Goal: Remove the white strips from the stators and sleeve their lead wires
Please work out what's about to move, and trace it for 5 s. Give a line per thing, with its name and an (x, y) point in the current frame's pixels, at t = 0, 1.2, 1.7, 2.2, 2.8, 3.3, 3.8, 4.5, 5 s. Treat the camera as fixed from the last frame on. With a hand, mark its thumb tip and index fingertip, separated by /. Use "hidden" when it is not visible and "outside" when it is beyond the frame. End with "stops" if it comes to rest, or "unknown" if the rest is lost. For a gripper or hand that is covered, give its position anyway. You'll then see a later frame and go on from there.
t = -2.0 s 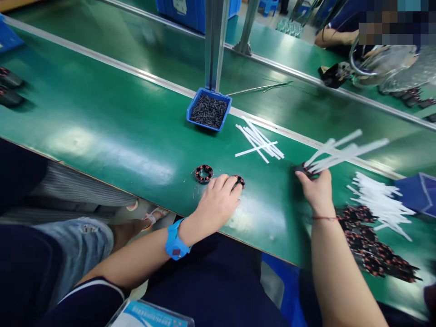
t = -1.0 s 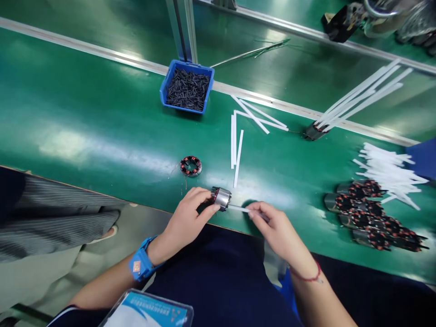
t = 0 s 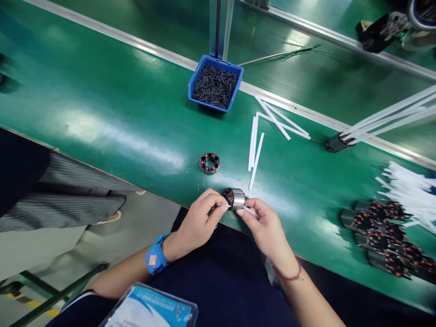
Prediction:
metal stator with copper windings: (234, 199) (231, 205) (231, 208) (229, 210) (229, 209) (236, 202) (234, 208) stops
long white strip: (251, 212) (267, 224) (243, 222) hidden hidden (266, 224) (272, 233) (259, 227) (259, 240)
long white strip: (256, 162) (271, 195) (243, 212) (247, 219) (243, 219) (260, 236) (267, 235) hidden hidden
long white strip: (255, 140) (255, 140) (255, 140) (255, 140) (255, 140) (255, 140) (267, 146) (265, 220) (250, 220)
long white strip: (251, 144) (251, 144) (251, 144) (251, 144) (251, 144) (251, 144) (262, 144) (266, 157) (266, 157)
left hand: (224, 206)/(227, 207) (224, 212)/(223, 208) (222, 217)/(225, 209) (217, 214)/(223, 218) (227, 218)/(225, 216) (231, 214)/(233, 211) (229, 217)/(229, 215) (228, 218)/(230, 210) (225, 218)/(232, 210)
right hand: (239, 210)/(238, 209) (271, 198)/(264, 196) (243, 213)/(237, 216) (235, 219)/(236, 221) (240, 222)/(228, 214) (251, 154)/(257, 150) (272, 158)/(270, 153) (279, 225)/(265, 210) (247, 221)/(240, 223)

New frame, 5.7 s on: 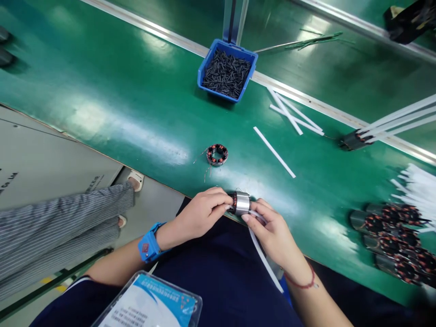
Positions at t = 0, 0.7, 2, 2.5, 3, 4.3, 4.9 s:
long white strip: (275, 152) (275, 152) (263, 215) (255, 217) (260, 215) hidden hidden
long white strip: hidden hidden hidden hidden hidden (286, 178) (278, 208)
left hand: (227, 204)/(234, 208) (236, 211)/(235, 204) (232, 212)/(233, 206) (229, 210)/(233, 213) (235, 211)/(235, 204) stops
right hand: (245, 215)/(239, 213) (243, 213)/(243, 215) (274, 219)/(262, 215) (247, 221)/(242, 214) (250, 212)/(244, 209) (302, 191)/(287, 184) (295, 213)/(283, 202)

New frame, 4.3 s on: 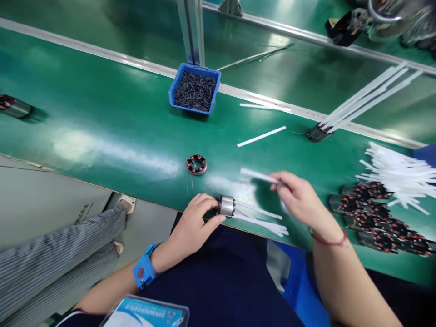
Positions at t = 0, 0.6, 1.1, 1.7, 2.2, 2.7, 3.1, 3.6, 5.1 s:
long white strip: (262, 176) (262, 206) (246, 210) (242, 214) (239, 216) hidden hidden hidden hidden
long white strip: (262, 136) (262, 136) (262, 136) (262, 136) (262, 136) (262, 136) (258, 140) (258, 220) (242, 216)
right hand: (277, 186)/(265, 182) (277, 208)/(266, 199) (243, 213)/(236, 211) (229, 215)/(235, 218) (230, 216)/(229, 217) (247, 227)/(230, 218) (260, 141)/(259, 142) (272, 226)/(260, 220) (238, 218)/(232, 217)

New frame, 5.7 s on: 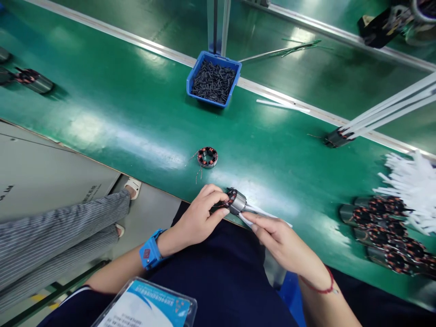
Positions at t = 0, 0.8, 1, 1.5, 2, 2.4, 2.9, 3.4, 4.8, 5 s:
metal stator with copper windings: (236, 202) (311, 160) (336, 141) (336, 145) stops
metal stator with copper windings: (208, 157) (208, 157) (207, 158) (209, 157) (209, 157) (231, 173) (228, 178) (232, 180) (247, 176) (247, 177)
long white strip: (283, 105) (283, 105) (283, 105) (267, 118) (418, 166) (258, 194) (238, 187) (246, 191) (265, 203) (265, 203)
left hand: (226, 209)/(230, 206) (213, 180)/(219, 168) (204, 169)/(207, 157) (209, 167)/(210, 161) (214, 165)/(213, 160) (229, 173)/(229, 177) (220, 181)/(228, 179) (221, 185)/(225, 189) (246, 184)/(246, 179) (245, 184)/(245, 179)
right hand: (255, 229)/(239, 216) (300, 162)/(315, 154) (322, 138)/(378, 117) (278, 112)/(279, 116) outside (271, 201)/(263, 201) (240, 188)/(231, 186) (235, 189)/(232, 186) (429, 199)/(423, 166) (412, 190)/(412, 166)

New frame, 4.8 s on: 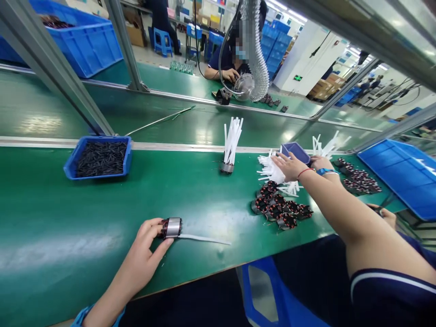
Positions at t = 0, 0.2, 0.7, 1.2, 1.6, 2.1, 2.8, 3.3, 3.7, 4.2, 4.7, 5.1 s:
metal stator with copper windings: (172, 227) (172, 227) (172, 227) (167, 232) (163, 234) (152, 253) (153, 253) (152, 255) (150, 260) (146, 268) (151, 262) (151, 264)
long white strip: (203, 239) (204, 238) (205, 238) (200, 243) (195, 245) (192, 260) (175, 258) (173, 264) (169, 279) (161, 304) (179, 305) (184, 306)
bunch of short white strips: (274, 169) (273, 167) (281, 157) (159, 174) (166, 176) stops
short white strip: hidden hidden hidden hidden hidden (182, 228) (170, 249) (169, 251) (167, 258) (166, 268) (142, 264) (141, 271)
left hand: (169, 237)/(169, 231) (169, 237)/(169, 232) (169, 238)/(170, 230) (167, 241)/(168, 237) (165, 242)/(165, 239) (147, 263)/(149, 264) (150, 266)/(152, 264) (141, 270)/(151, 261) (139, 267)/(148, 270) (134, 277)/(141, 285) (146, 276)/(144, 266) (150, 277)/(149, 270)
right hand: (283, 175)/(271, 160) (276, 174)/(269, 161) (287, 157)/(287, 153) (174, 170)/(170, 166) (178, 189)/(170, 174) (188, 233)/(187, 234) (169, 252)/(164, 249) (165, 253)/(166, 259) (160, 266)/(164, 262) (160, 276)/(166, 275) (161, 273)/(160, 278) (163, 275)/(160, 279)

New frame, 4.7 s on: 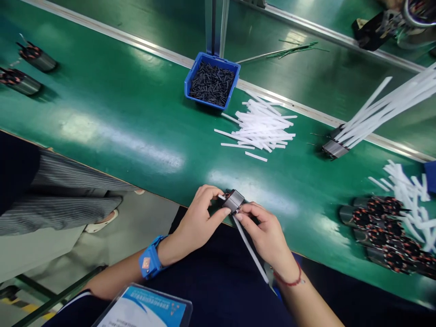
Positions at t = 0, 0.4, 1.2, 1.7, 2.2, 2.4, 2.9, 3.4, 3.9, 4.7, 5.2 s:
metal stator with copper windings: (234, 201) (233, 202) (235, 200) (230, 201) (230, 205) (230, 205) (233, 211) (234, 208) (231, 207) (231, 207) (227, 208)
long white strip: (251, 249) (256, 253) (255, 248) (268, 226) (255, 219) (249, 217) hidden hidden hidden hidden hidden
short white strip: (222, 196) (221, 201) (243, 212) hidden hidden hidden hidden hidden hidden hidden hidden
short white strip: (256, 156) (256, 156) (256, 156) (256, 156) (253, 208) (244, 207) (245, 212) (247, 217) (242, 215) (221, 209) hidden
left hand: (224, 207)/(224, 199) (227, 210)/(227, 205) (232, 209)/(230, 207) (227, 208)/(226, 210) (224, 213)/(225, 205) (224, 214)/(226, 204) (220, 213)/(226, 216) (223, 209)/(228, 213) (219, 210)/(222, 219) (228, 217)/(227, 215) (227, 217)/(224, 216)
right hand: (238, 214)/(234, 216) (238, 216)/(234, 217) (245, 215)/(245, 220) (263, 169)/(261, 161) (266, 213)/(259, 212) (250, 209)/(244, 211) (242, 217)/(240, 220) (244, 207)/(242, 217) (234, 217)/(240, 223) (242, 223)/(242, 230) (243, 223)/(243, 227)

